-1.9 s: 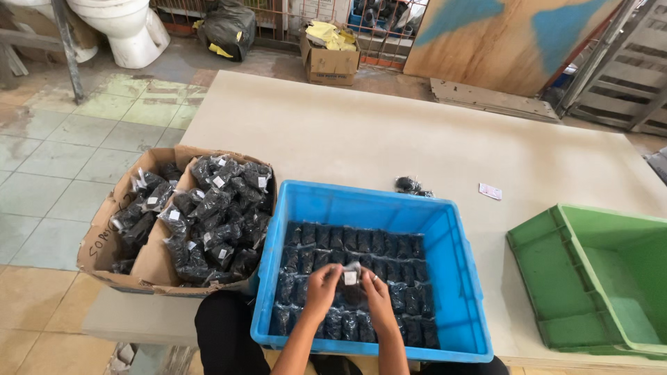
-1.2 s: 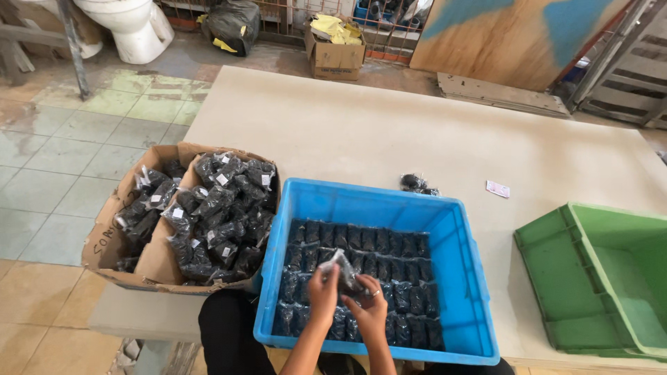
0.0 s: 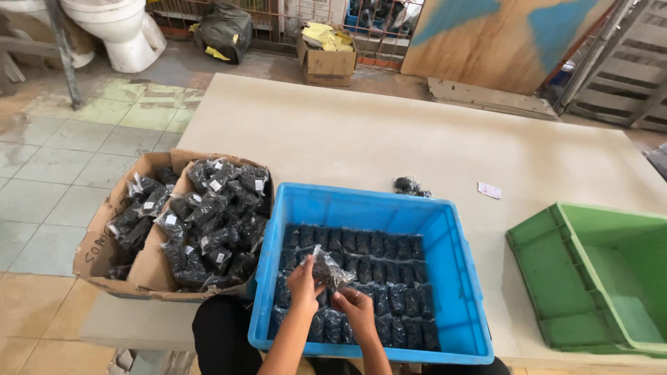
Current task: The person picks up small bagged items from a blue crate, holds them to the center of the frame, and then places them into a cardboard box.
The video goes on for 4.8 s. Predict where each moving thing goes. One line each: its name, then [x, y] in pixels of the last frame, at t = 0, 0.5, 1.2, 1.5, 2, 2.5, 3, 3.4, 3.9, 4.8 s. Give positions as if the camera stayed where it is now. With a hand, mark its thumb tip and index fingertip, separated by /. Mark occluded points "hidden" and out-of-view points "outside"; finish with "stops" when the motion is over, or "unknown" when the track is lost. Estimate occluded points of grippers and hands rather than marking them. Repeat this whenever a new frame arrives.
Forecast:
black item in clear plastic bag: [330, 271] [339, 275] [346, 291] [345, 294] [341, 300] [339, 285] [338, 290] [340, 289] [347, 278] [317, 274]
left hand: [310, 256]/[316, 260] [324, 263]/[327, 261] [342, 276]/[345, 277] [337, 274]/[326, 294] [339, 286]/[340, 283] [329, 272]/[331, 274] [337, 292]/[336, 290] [340, 292]/[338, 287] [344, 305]/[341, 285] [333, 272]/[323, 268]
right hand: [336, 294]/[335, 298] [361, 295]/[358, 281] [358, 272]/[353, 275] [357, 275]/[350, 279] [348, 286]/[342, 290] [337, 299]/[335, 284] [344, 291]/[336, 287] [353, 284]/[343, 295] [345, 296]/[346, 275] [326, 309]/[324, 285]

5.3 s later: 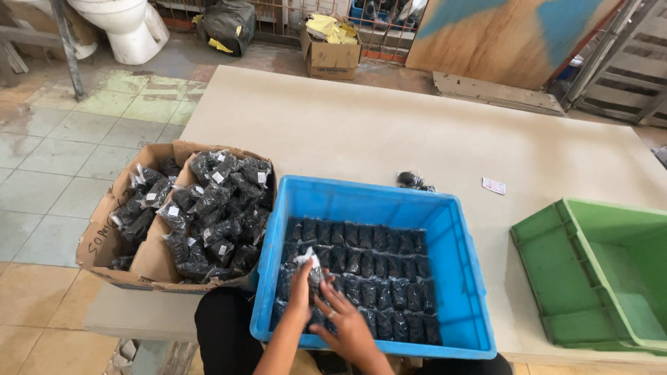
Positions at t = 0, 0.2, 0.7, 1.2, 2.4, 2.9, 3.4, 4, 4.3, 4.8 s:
black item in clear plastic bag: [313, 271] [316, 273] [326, 275] [312, 241] [295, 227] stops
black item in clear plastic bag: hidden hidden hidden hidden hidden hidden [223, 233] [293, 250] [323, 261] [347, 269]
left hand: [311, 261]/[317, 260] [300, 264]/[323, 261] [324, 264]/[326, 263] [314, 242]/[308, 244] [312, 228]/[304, 217] [222, 227]/[215, 231] [227, 231]/[214, 236] [292, 250]/[287, 233] [317, 249]/[324, 245] [340, 255]/[345, 252]
right hand: [310, 328]/[313, 297] [328, 290]/[336, 269] [331, 293]/[339, 265] [309, 262]/[314, 236] [294, 221]/[314, 199] [219, 228]/[214, 225] [222, 238]/[227, 229] [299, 235]/[298, 239] [330, 247]/[326, 247] [358, 254]/[355, 264]

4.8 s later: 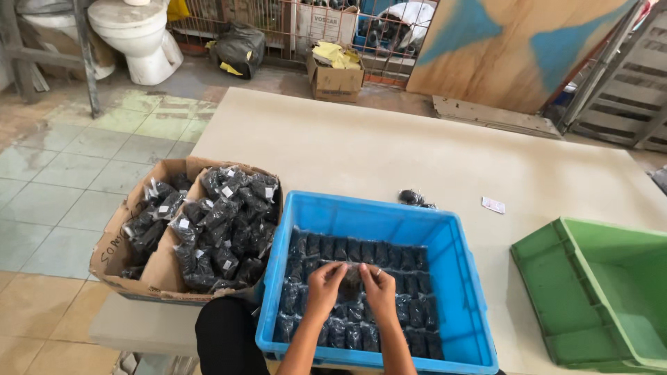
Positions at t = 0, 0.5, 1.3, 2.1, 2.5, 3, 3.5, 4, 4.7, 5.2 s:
black item in clear plastic bag: [351, 281] [340, 282] [351, 293] [355, 299] [353, 299] [354, 300] [353, 293] [349, 289] [344, 284] [341, 288]
left hand: [345, 267]/[349, 264] [315, 280]/[320, 276] [348, 283]/[349, 283] [354, 283]/[357, 285] [351, 283]/[351, 287] [350, 287]/[351, 286] [347, 282]/[342, 271] [506, 307]/[518, 307] [345, 280]/[341, 271] [337, 277]/[339, 279]
right hand: [362, 267]/[359, 277] [366, 289]/[360, 288] [360, 291]/[360, 291] [361, 286]/[363, 289] [361, 289]/[356, 290] [362, 287]/[360, 288] [357, 294]/[356, 288] unknown

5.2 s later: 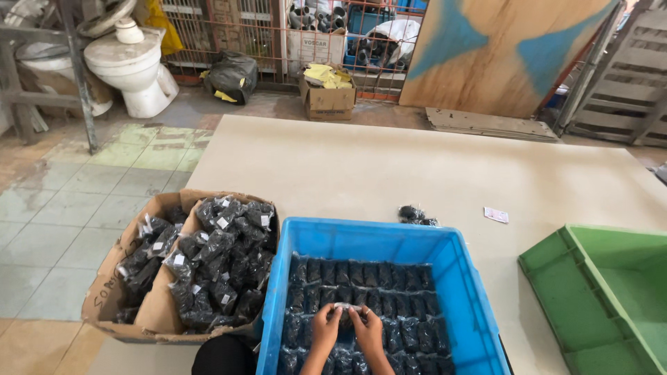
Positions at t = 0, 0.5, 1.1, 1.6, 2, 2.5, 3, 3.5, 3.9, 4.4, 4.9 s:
black item in clear plastic bag: [345, 319] [343, 318] [344, 314] [340, 311] [340, 307] [339, 304] [347, 314] [346, 314] [337, 306] [332, 306] [328, 313]
left hand: [340, 308]/[342, 309] [336, 304]/[337, 304] [336, 302]/[335, 305] [331, 298]/[332, 297] [342, 298]/[342, 302] [347, 307]/[344, 300] [351, 333]/[347, 322] [353, 335]/[347, 321] [346, 322]/[340, 315] [338, 315]/[333, 307] [329, 310]/[329, 308]
right hand: [351, 309]/[353, 319] [349, 302]/[346, 309] [342, 318]/[345, 308] [338, 324]/[343, 305] [343, 318]/[342, 310] [351, 308]/[345, 302] [354, 307]/[353, 307] [352, 309]/[352, 302] [344, 317]/[343, 306] [339, 322]/[341, 305] [333, 338]/[333, 318]

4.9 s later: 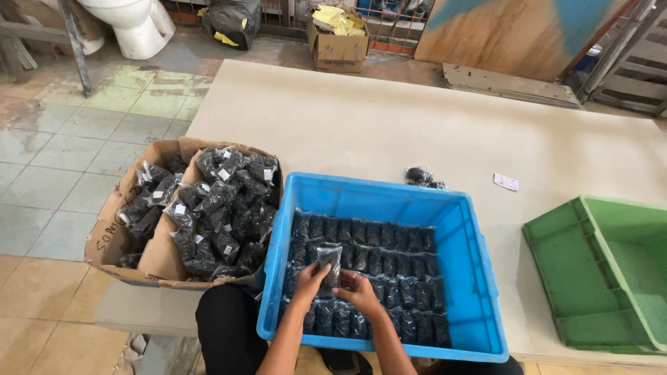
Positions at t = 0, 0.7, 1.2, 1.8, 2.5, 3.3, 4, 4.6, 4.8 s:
black item in clear plastic bag: [328, 268] [321, 268] [323, 270] [335, 274] [333, 271] [321, 221] [312, 217] [312, 228] [312, 228]
black item in clear plastic bag: hidden hidden hidden hidden hidden hidden hidden [219, 208] [196, 211]
left hand: [330, 265]/[330, 263] [323, 257]/[310, 251] [323, 259]/[311, 255] [345, 283]/[335, 267] [340, 278]/[333, 268] [332, 228]/[317, 219] [333, 228]/[320, 221] [237, 206]/[223, 198] [210, 208]/[199, 210]
right hand: [332, 291]/[333, 272] [339, 280]/[342, 264] [329, 293]/[330, 296] [343, 260]/[342, 265] [335, 263]/[341, 257] [318, 230]/[324, 210] [317, 250]/[318, 229] [225, 219]/[215, 195] [206, 206]/[193, 186]

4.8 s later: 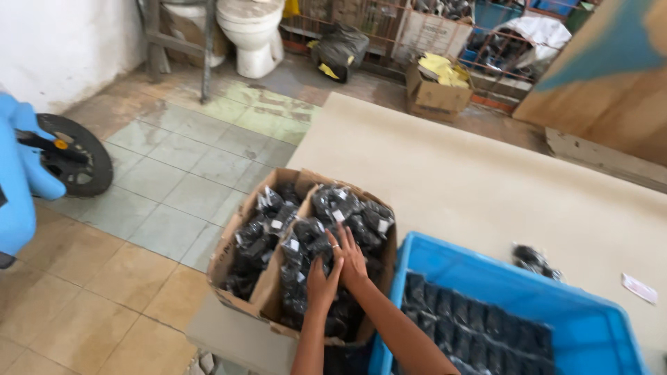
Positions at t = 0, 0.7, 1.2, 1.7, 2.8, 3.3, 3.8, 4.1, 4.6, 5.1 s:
black item in clear plastic bag: [324, 256] [343, 275] [443, 351] outside outside outside outside outside [461, 359] [448, 361]
left hand: [343, 260]/[324, 255] [328, 271]/[343, 267] [441, 339]/[444, 338] [458, 365]/[455, 363] [462, 369]/[456, 374] [459, 369]/[457, 374] outside/[467, 374] outside/[465, 370] [454, 361]/[451, 354] [451, 353]/[449, 348]
right hand: [335, 253]/[326, 230] [364, 292]/[359, 286] [478, 373]/[474, 361] [469, 367]/[468, 372] [478, 371]/outside [475, 373]/[469, 371] [474, 372]/[468, 365] [479, 374]/[471, 365] outside/[464, 370] outside/[465, 365]

